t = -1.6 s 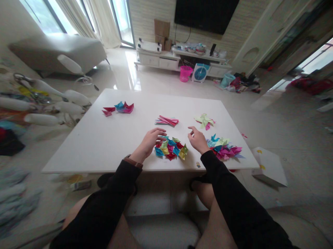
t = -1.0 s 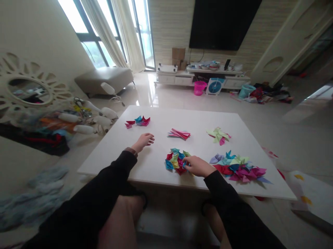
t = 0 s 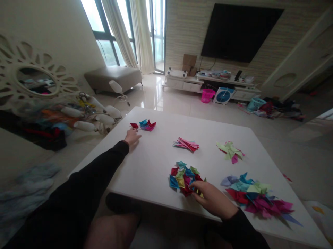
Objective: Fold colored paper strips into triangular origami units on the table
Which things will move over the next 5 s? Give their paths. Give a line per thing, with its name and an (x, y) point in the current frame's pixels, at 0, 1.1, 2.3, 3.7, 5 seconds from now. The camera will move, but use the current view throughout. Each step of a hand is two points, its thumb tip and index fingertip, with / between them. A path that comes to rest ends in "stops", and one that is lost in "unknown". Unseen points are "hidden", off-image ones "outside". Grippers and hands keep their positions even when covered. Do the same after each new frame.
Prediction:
pink origami boat: hidden (195, 166) (168, 163) (176, 166) (176, 166)
magenta origami boat: (151, 127) (151, 127) (151, 127) (151, 127) (159, 131)
right hand: (194, 192)/(190, 192) (196, 171)/(196, 162) (201, 176)/(198, 174) (197, 190)/(197, 191) (194, 183)/(194, 185)

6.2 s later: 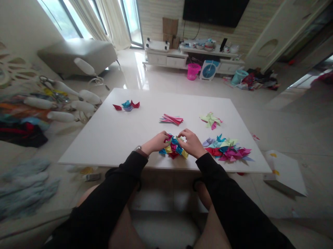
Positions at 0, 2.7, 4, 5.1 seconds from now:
lavender origami boat: (128, 109) (128, 109) (174, 139) (174, 139)
left hand: (169, 144)/(170, 145) (156, 149)/(160, 145) (154, 150)/(157, 146) (124, 113)/(126, 106)
right hand: (179, 139)/(178, 139) (127, 108)/(128, 110) (179, 130)/(179, 131) unknown

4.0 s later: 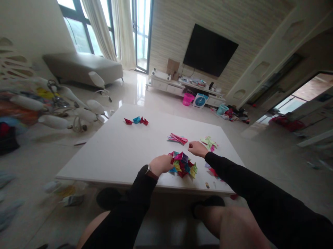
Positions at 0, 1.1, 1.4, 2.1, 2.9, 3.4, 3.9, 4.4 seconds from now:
red origami boat: (146, 122) (150, 127) (151, 129) (182, 158) hidden hidden hidden hidden
left hand: (173, 167)/(173, 163) (154, 131)/(156, 125) (154, 134)/(157, 130) (181, 153)/(182, 149) (175, 148)/(175, 147) (147, 142)/(146, 141) unknown

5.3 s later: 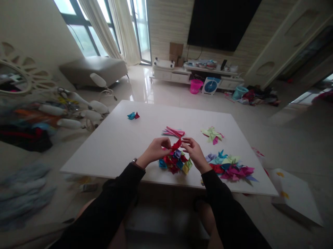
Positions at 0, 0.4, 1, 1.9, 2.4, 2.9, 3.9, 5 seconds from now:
red origami boat: (176, 146) (173, 153) (178, 164) (178, 164) (178, 164) hidden hidden hidden
blue origami boat: (131, 117) (131, 117) (131, 117) (131, 117) (131, 117) (131, 117) (132, 118) (175, 150)
left hand: (173, 151)/(170, 150) (168, 157)/(169, 153) (166, 151)/(167, 150) (166, 155)/(166, 156) (165, 154)/(166, 154) (152, 142)/(153, 141) (136, 124)/(136, 122) (171, 163)/(176, 159)
right hand: (182, 143)/(182, 140) (176, 152)/(175, 150) (188, 163)/(185, 164) (189, 163)/(184, 163) (188, 160)/(183, 161) (183, 158)/(181, 159) (177, 160)/(175, 162) (177, 150)/(177, 151)

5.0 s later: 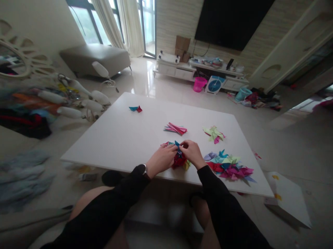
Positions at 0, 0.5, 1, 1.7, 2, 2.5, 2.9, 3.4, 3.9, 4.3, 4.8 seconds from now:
blue origami boat: (177, 146) (174, 150) (175, 155) stops
red origami boat: (139, 109) (139, 109) (139, 109) (139, 109) (139, 109) (142, 109) (144, 113) (195, 153) (187, 151) (184, 150) (183, 146)
left hand: (173, 158)/(178, 155) (163, 142)/(165, 143) (163, 143)/(165, 143) (135, 127)/(136, 125) (137, 120)/(137, 115) (147, 114)/(145, 113) (148, 121)/(146, 120) (189, 164)/(194, 158) (181, 160)/(185, 156) (178, 150)/(178, 143) (183, 146)/(181, 145)
right hand: (180, 147)/(179, 147) (180, 149)/(179, 150) (179, 148)/(179, 149) (178, 153)/(177, 154) (187, 156)/(185, 156) (188, 159)/(185, 157) (188, 156)/(185, 156) (198, 146)/(195, 143) (185, 152)/(184, 145) (185, 149)/(187, 149) (186, 148)/(188, 146)

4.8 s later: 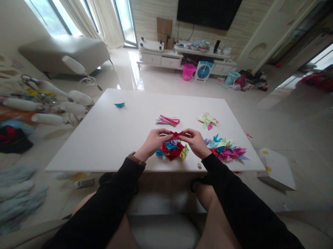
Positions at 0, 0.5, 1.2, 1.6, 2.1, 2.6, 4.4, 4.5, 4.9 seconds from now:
red origami boat: (176, 136) (177, 134) (177, 136) (182, 141) (180, 145) (180, 146) (180, 146) (180, 146) hidden
blue origami boat: (120, 105) (120, 105) (120, 105) (120, 105) (120, 105) (120, 105) hidden (128, 105) (173, 136)
left hand: (175, 136)/(173, 135) (176, 137)/(172, 134) (177, 139)/(175, 137) (174, 138)/(172, 134) (169, 138)/(168, 134) (164, 132)/(164, 129) unknown
right hand: (179, 137)/(181, 135) (179, 138)/(182, 136) (178, 138)/(177, 136) (185, 140)/(185, 141) (183, 144)/(182, 144) (180, 142)/(181, 143) (179, 160)/(174, 157) (181, 157)/(178, 156) (189, 152)/(187, 152)

